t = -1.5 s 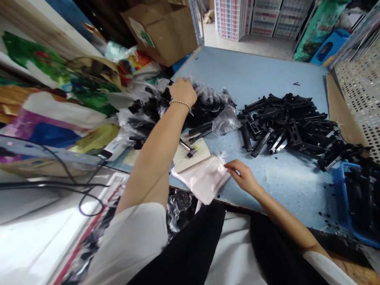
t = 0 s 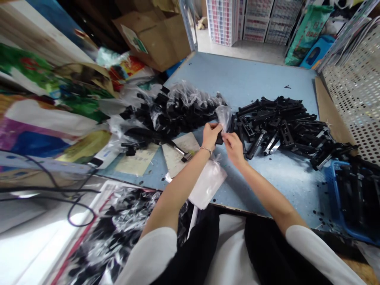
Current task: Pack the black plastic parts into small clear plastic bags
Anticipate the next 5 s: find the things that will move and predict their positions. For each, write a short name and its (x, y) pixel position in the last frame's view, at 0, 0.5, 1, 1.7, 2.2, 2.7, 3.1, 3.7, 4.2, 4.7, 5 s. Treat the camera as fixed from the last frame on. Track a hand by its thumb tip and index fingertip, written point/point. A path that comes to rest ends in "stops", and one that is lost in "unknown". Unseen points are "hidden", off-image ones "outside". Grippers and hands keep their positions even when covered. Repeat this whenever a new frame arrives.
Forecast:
black plastic part in clear bag: (221, 123) (218, 93) (219, 100) (225, 106) stops
black plastic part: hidden hidden hidden (267, 153) (284, 198) (287, 203) (257, 192) (272, 200) stops
black plastic part: hidden hidden hidden (243, 136) (266, 158) (266, 158) (266, 158) (254, 172) (255, 183) (232, 185) (247, 187)
left hand: (222, 124)/(217, 126) (214, 98)/(213, 99) (216, 105)/(219, 101) (249, 155)/(249, 144) (275, 206)/(263, 180) (285, 195)/(275, 191) (255, 181)/(248, 176) (260, 174)/(258, 168) (263, 178)/(259, 177) (235, 176)/(231, 171) (247, 177)/(241, 166)
right hand: (225, 137)/(221, 134) (227, 104)/(219, 94) (215, 109)/(214, 105) (270, 156)/(264, 152) (279, 190)/(275, 168) (286, 188)/(278, 188) (261, 188)/(258, 190) (269, 181)/(260, 182) (265, 196)/(261, 187) (272, 159)/(271, 156) (296, 142)/(300, 135)

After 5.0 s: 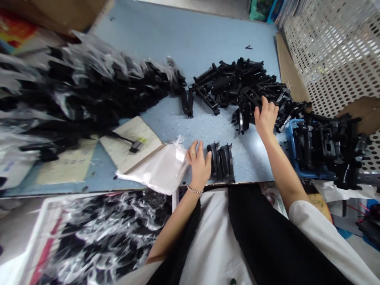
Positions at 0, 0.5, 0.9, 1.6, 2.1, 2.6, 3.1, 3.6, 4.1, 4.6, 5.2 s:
black plastic part: (227, 162) (227, 162) (227, 162) (227, 162) (227, 162) (227, 162) (227, 162) (227, 162) (246, 153) (253, 148) (249, 146)
black plastic part: (214, 161) (214, 161) (214, 161) (214, 161) (214, 161) (214, 161) (214, 161) (214, 161) (214, 161) (243, 150) (224, 156)
black plastic part: (256, 101) (223, 154) (214, 150) (210, 158) (230, 148) stops
black plastic part: hidden (243, 115) (243, 115) (246, 124) (229, 152) (211, 145) (208, 161) (216, 154) stops
black plastic part: hidden hidden hidden hidden hidden hidden (258, 113) (230, 151) (201, 147) (207, 149) (205, 154)
left hand: (211, 151)/(205, 141) (224, 144)/(227, 141) (213, 140)/(216, 141) (214, 147)/(206, 135) (231, 146)/(233, 146) (217, 144)/(205, 131) (209, 153)/(206, 145) (233, 147)/(233, 141) (201, 142)/(202, 138) (201, 141)/(211, 146) (174, 167)/(176, 167)
right hand: (256, 105)/(261, 97) (237, 138)/(236, 139) (217, 177)/(222, 170) (244, 133)/(247, 122) (240, 124)/(238, 134) (218, 167)/(220, 163) (260, 112)/(259, 110) (233, 132)/(237, 135) (229, 167)/(230, 167) (249, 144)/(247, 136) (211, 169)/(211, 160)

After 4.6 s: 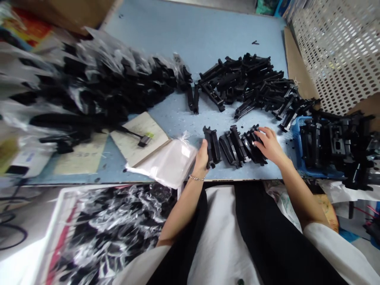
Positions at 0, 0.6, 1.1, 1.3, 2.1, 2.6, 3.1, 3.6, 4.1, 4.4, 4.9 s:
black plastic part: (248, 146) (232, 150) stops
black plastic part: (227, 149) (227, 149) (227, 149) (227, 149) (227, 149) (224, 150) (222, 153) (179, 172) (184, 157) (177, 118) (147, 54)
black plastic part: (212, 146) (211, 150) (172, 147) (182, 154) (65, 62) (54, 72) (55, 78) (55, 78) (55, 78) hidden hidden
small clear plastic bag: hidden (172, 158) (167, 169) (167, 165) (41, 43) (43, 44) (35, 47) stops
small clear plastic bag: hidden hidden hidden hidden hidden hidden (174, 160) (176, 160) (186, 152) (179, 111) (151, 52)
left hand: (206, 138)/(216, 143) (180, 163)/(182, 163) (166, 160)/(165, 159) (157, 161)/(167, 157) (136, 112)/(135, 103) (90, 96)/(89, 95) (174, 167)/(174, 169) (162, 162)/(169, 157) (191, 181)/(191, 164) (196, 144)/(200, 140) (167, 69)/(154, 58)
right hand: (255, 141)/(252, 134) (216, 164)/(216, 156) (184, 155)/(181, 157) (193, 160)/(189, 168) (189, 162)/(185, 150) (228, 151)/(232, 141) (219, 144)/(214, 149) (192, 175)/(197, 177) (195, 163)/(197, 164) (199, 151)/(196, 138) (238, 148)/(234, 146)

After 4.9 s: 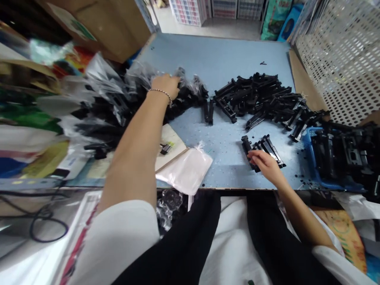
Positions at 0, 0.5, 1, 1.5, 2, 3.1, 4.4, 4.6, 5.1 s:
black plastic part: (262, 149) (262, 149) (262, 149) (262, 149) (262, 149) (240, 169) (204, 146) (177, 83) (148, 80)
black plastic part: (250, 153) (239, 154) (192, 184) (202, 156) hidden hidden hidden hidden hidden
small clear plastic bag: hidden (192, 165) (192, 167) (205, 149) hidden hidden hidden hidden hidden
small clear plastic bag: hidden hidden hidden hidden hidden (191, 170) (201, 139) (170, 75) (144, 70)
left hand: (190, 89)/(180, 81) (195, 173)/(194, 176) (178, 169)/(187, 163) (205, 174)/(207, 160) unknown
right hand: (251, 158)/(247, 155) (245, 163)/(245, 162) (203, 184)/(206, 188) (212, 166)/(210, 163) (246, 162)/(241, 161) (253, 172)/(242, 173) (210, 156)/(213, 150) (221, 141)/(220, 131) (269, 149)/(266, 146)

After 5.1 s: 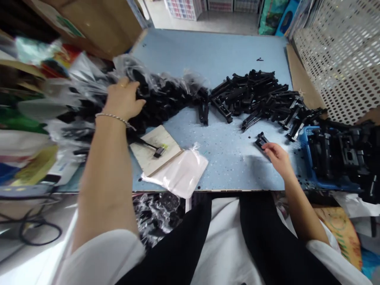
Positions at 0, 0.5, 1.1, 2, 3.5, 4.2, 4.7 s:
black plastic part: (265, 146) (258, 145) (244, 157) (201, 181) (105, 87) hidden hidden
small clear plastic bag: hidden (188, 169) (188, 171) (186, 171) (80, 74) hidden hidden
black plastic part: hidden hidden hidden hidden hidden (222, 113) (247, 158)
left hand: (151, 98)/(143, 87) (189, 176)/(189, 179) (185, 171)/(178, 170) (180, 169)/(175, 168) (125, 91)/(122, 90) (225, 138)/(220, 131) (252, 150)/(248, 154)
right hand: (265, 150)/(263, 147) (265, 152)/(259, 145) (251, 158)/(249, 156) (206, 184)/(199, 188) (225, 168)/(222, 166) (225, 122)/(228, 117) (251, 135)/(251, 141)

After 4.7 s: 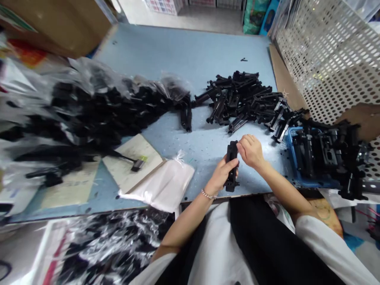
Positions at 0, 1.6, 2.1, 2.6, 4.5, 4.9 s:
black plastic part: (232, 165) (248, 175) stops
black plastic part: hidden (221, 153) (236, 170) (242, 174) stops
black plastic part: hidden (248, 131) (247, 126) (231, 153) hidden (233, 171)
black plastic part: hidden hidden hidden hidden (220, 157) (216, 168)
left hand: (237, 158)/(234, 160) (223, 148)/(219, 136) (233, 164)/(230, 166) (228, 150)/(228, 138) (221, 146)/(219, 135) (214, 161)/(213, 154)
right hand: (236, 142)/(236, 147) (229, 155)/(233, 161) (245, 133)/(251, 126) (240, 147)/(242, 147) (221, 175)/(227, 172) (259, 117)/(263, 113)

